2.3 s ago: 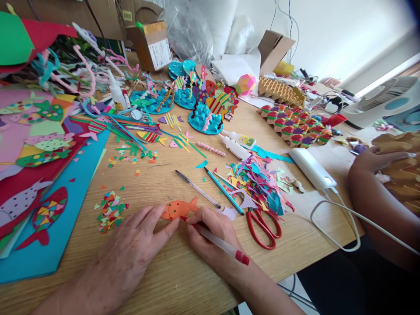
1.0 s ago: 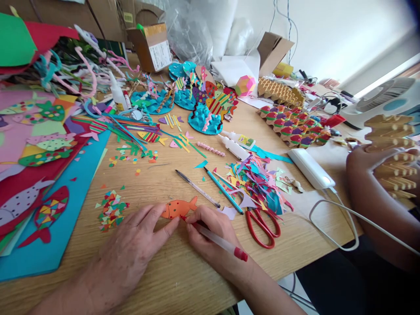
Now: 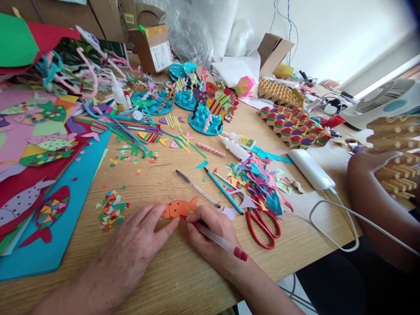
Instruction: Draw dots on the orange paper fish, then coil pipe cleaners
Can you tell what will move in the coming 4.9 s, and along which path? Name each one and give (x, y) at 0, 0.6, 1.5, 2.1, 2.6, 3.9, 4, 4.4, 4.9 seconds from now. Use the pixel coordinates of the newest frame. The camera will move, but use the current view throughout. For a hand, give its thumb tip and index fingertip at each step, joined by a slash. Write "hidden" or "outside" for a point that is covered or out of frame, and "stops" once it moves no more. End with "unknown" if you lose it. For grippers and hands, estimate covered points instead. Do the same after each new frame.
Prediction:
clear pen with red cap: (217, 240) (218, 239) (217, 238) (217, 238) (219, 238) (219, 238) (219, 238) (229, 236) (275, 247)
right hand: (194, 223)/(190, 228) (194, 222)/(190, 227) (194, 222)/(190, 227) (193, 222)/(191, 228) (194, 223)/(191, 228) (194, 222)/(190, 229) (194, 222)/(191, 227) (198, 220)/(197, 226) (234, 206)/(225, 203)

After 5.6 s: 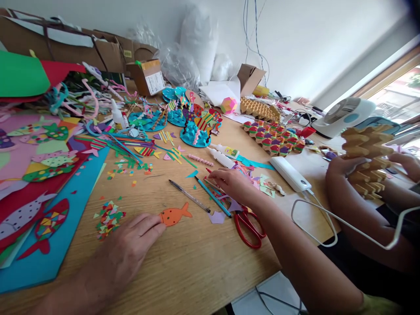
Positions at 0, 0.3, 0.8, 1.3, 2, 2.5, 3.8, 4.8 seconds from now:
teal marker pen: (213, 197) (213, 197) (205, 187) (221, 211) (218, 221) (216, 230) stops
left hand: (144, 232)/(168, 227) (141, 235)/(169, 227) (140, 235)/(168, 228) (143, 233)/(168, 224) (147, 231)/(172, 225) (147, 230)/(172, 221) (152, 228)/(173, 218) (153, 231)/(174, 218)
right hand: (214, 179)/(207, 180) (207, 177)/(207, 178) (210, 190)/(209, 191) (220, 201)/(205, 195) (193, 211)/(192, 212) (188, 220)/(186, 222) stops

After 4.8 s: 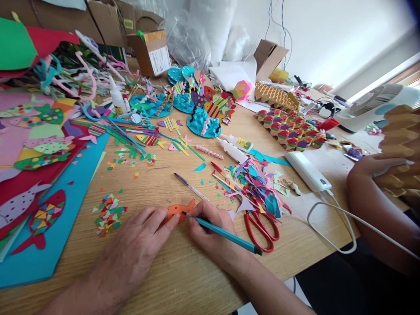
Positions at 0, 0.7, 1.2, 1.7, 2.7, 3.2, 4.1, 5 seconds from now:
teal marker pen: (224, 234) (224, 235) (226, 232) (223, 227) (222, 228) (222, 228) (221, 221) (221, 222)

